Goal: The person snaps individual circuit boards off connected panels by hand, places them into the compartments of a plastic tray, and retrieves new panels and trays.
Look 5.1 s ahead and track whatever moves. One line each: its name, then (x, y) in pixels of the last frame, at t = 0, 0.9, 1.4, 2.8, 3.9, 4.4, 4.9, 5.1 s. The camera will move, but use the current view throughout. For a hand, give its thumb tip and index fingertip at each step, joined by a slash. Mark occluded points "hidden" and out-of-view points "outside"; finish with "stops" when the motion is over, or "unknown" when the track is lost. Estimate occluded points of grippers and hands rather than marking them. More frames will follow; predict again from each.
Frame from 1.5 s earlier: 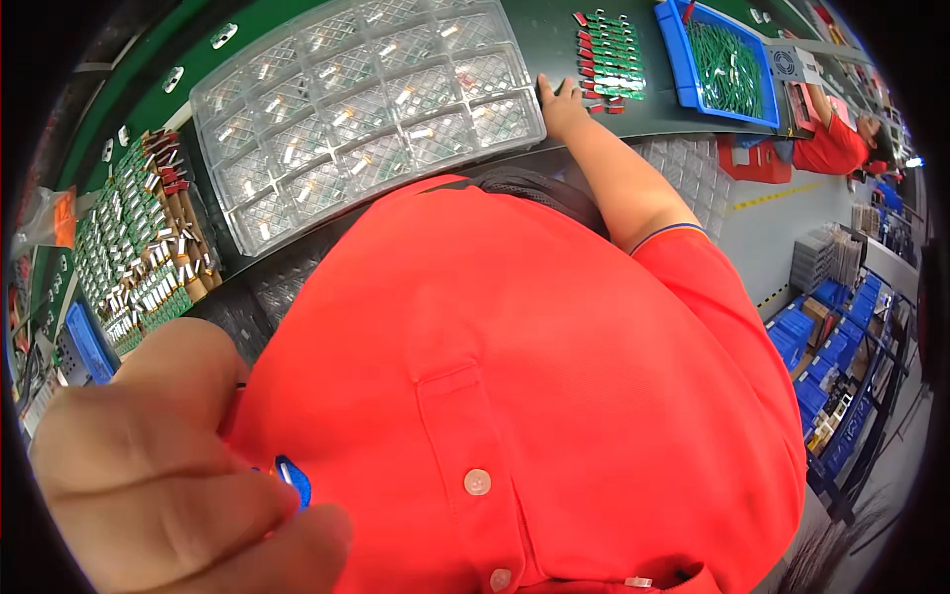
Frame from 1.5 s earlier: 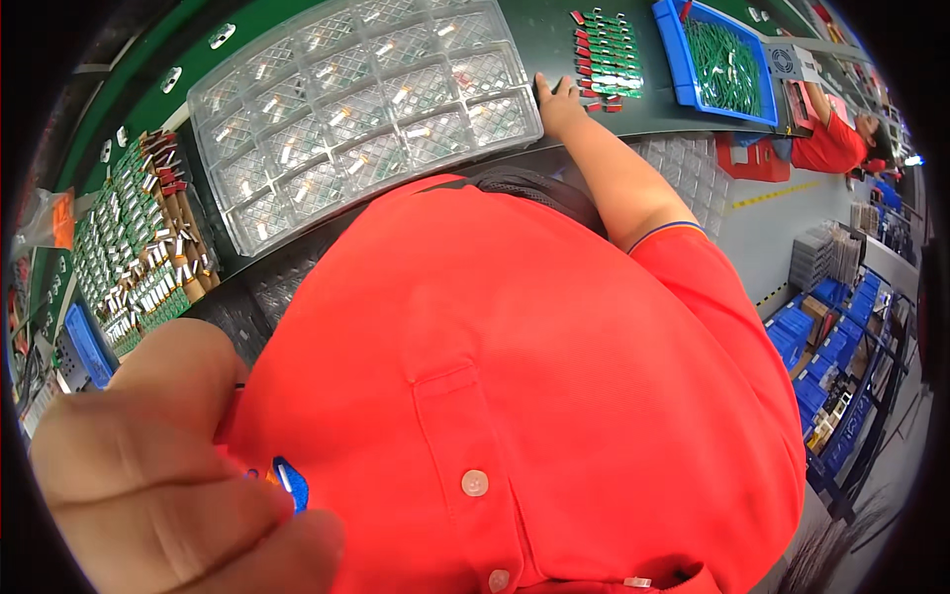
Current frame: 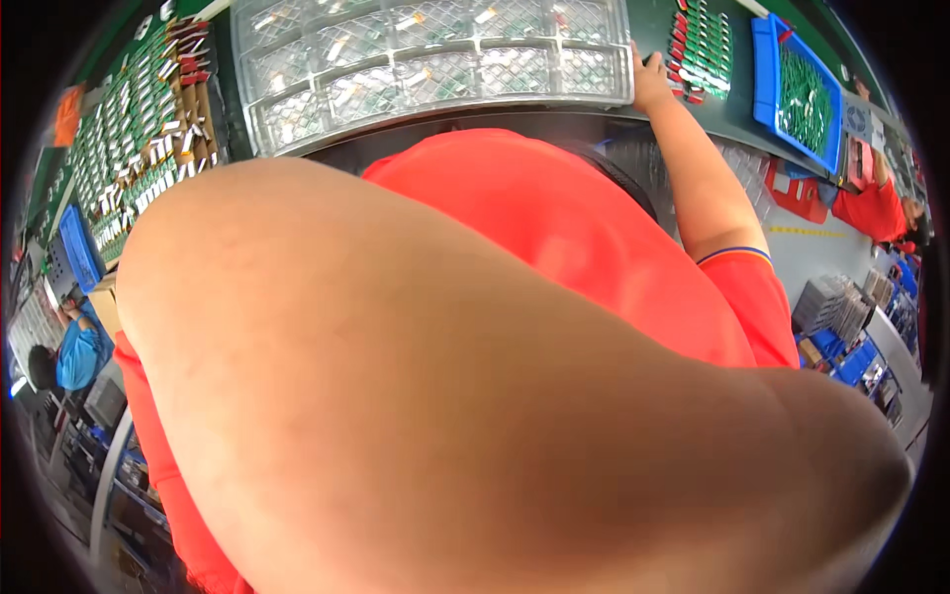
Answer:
small green circuit board: hidden hidden hidden hidden hidden (373, 86) (416, 72) outside
small green circuit board: hidden hidden hidden hidden hidden (411, 60) (487, 84) (479, 56)
left hand: (195, 505)/(221, 482) outside/(675, 570) (215, 329)/(209, 276) (571, 111)/(549, 70) (377, 210)/(352, 191) (363, 85)/(402, 71) (396, 47)/(433, 45) outside
right hand: (624, 85)/(623, 44) (599, 91)/(617, 36) (604, 93)/(631, 36) unknown

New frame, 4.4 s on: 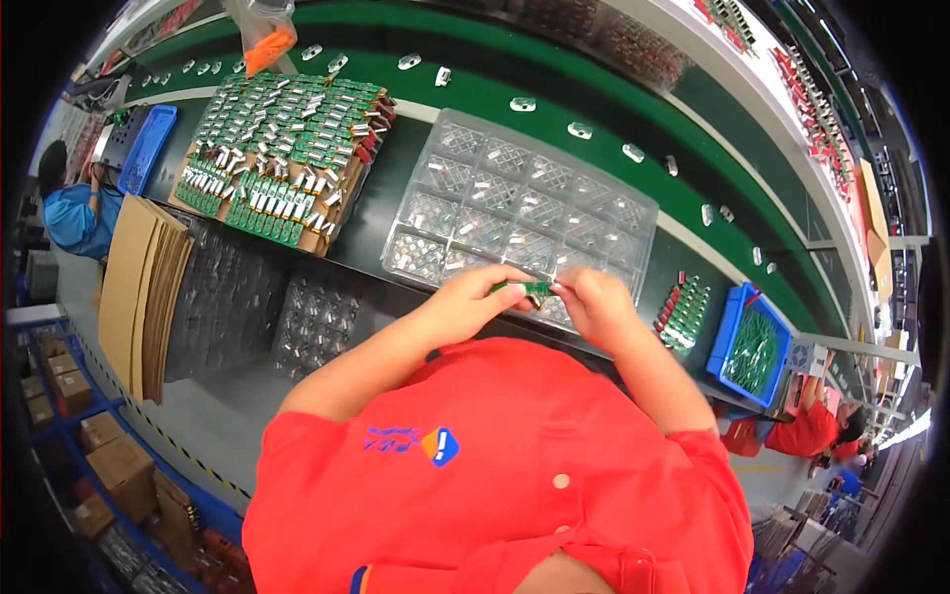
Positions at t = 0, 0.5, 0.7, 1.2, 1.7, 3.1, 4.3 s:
green circuit board panel: (681, 313) (681, 313) (681, 313) (681, 313) (681, 313) (725, 315) (584, 297)
small green circuit board: (520, 291) (533, 292) (485, 138) (470, 143) stops
small green circuit board: (545, 290) (563, 317) (563, 298) (447, 173) (456, 180) stops
left hand: (517, 288)/(532, 290) (531, 271)/(544, 278) (495, 160)/(495, 140) (378, 214)/(376, 199) (397, 237)/(396, 223) (628, 305)/(633, 284) (521, 252)/(531, 226)
right hand: (556, 292)/(561, 283) (571, 323)/(560, 316) (564, 305)/(554, 292) (455, 204)/(450, 185) (666, 262)/(673, 254) (740, 316)/(739, 304) (609, 272)/(598, 285)

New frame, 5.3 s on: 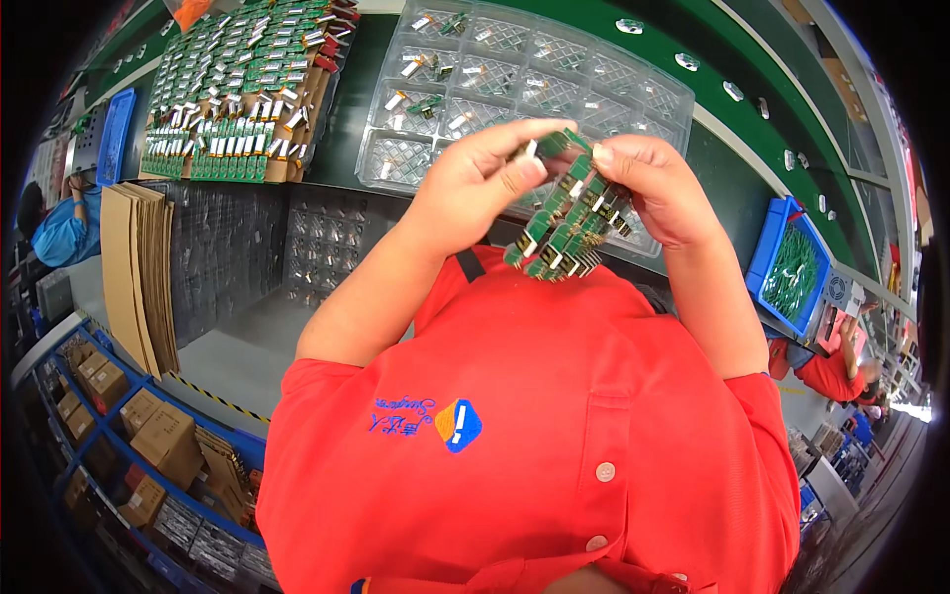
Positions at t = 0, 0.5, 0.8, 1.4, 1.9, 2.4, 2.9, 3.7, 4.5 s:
green circuit board panel: (573, 211) (619, 199) (615, 189) (640, 225) (633, 205) (641, 226) (645, 218) (638, 171) (662, 179)
small green circuit board: (551, 146) (421, 153) stops
small green circuit board: hidden hidden (571, 159) (533, 159) (481, 175) stops
small green circuit board: hidden hidden hidden hidden (592, 194) (591, 189) (485, 129) stops
small green circuit board: hidden hidden hidden hidden hidden hidden hidden (609, 153) (550, 188)
left hand: (539, 163)/(559, 129) (421, 163)/(418, 137) (545, 185)/(556, 147) (529, 166)/(540, 153) (603, 218)/(607, 181) (586, 179)/(604, 177) (595, 201)/(600, 183) (605, 137)/(620, 152) (553, 158)/(565, 179)
right hand: (602, 151)/(587, 174) (663, 153)/(646, 167) (669, 146)/(643, 144) (692, 178)/(674, 173) (675, 167)/(655, 163) (693, 175)/(673, 166) (698, 176)/(678, 168) (679, 167)/(648, 161) (712, 175)/(687, 157)

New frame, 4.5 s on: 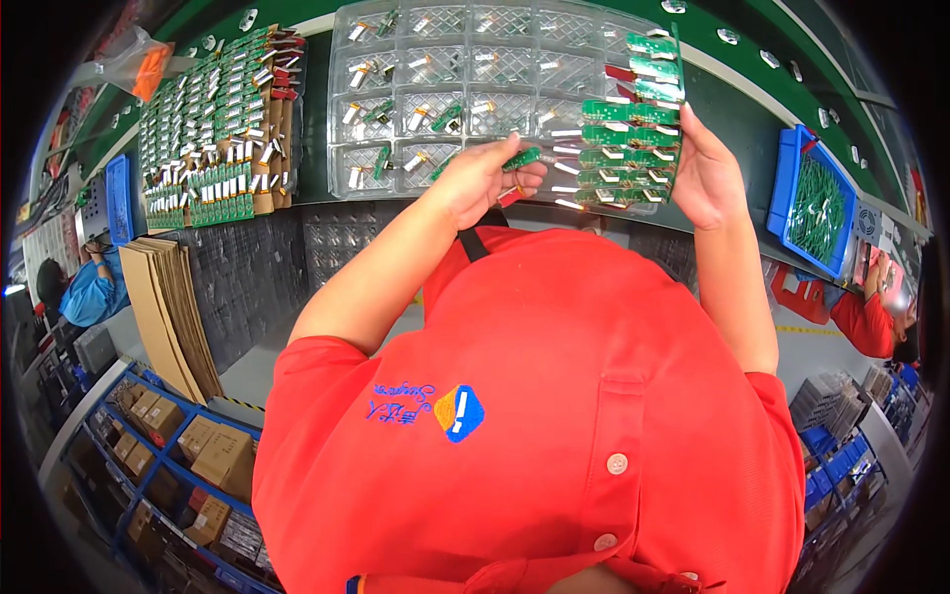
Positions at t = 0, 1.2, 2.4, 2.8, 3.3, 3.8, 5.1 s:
green circuit board panel: (626, 126) (609, 139) (650, 150) (599, 105) (568, 99) (588, 112) (651, 125)
small green circuit board: (520, 160) (446, 55) stops
small green circuit board: hidden (579, 135) (454, 11) (448, 22) stops
small green circuit board: hidden hidden hidden (571, 110) (543, 105) (546, 115) (521, 19)
left hand: (511, 130)/(533, 148) (570, 122)/(586, 133) (461, 20)/(456, 1) (551, 98)/(561, 115) (528, 89)/(539, 101) (531, 83)/(559, 107) (565, 99)/(587, 114)
right hand: (687, 111)/(653, 96) (653, 122)/(623, 116) (702, 150)/(671, 130) (654, 89)/(619, 80) (616, 78)/(587, 75) (641, 92)/(607, 83) (693, 118)/(663, 103)

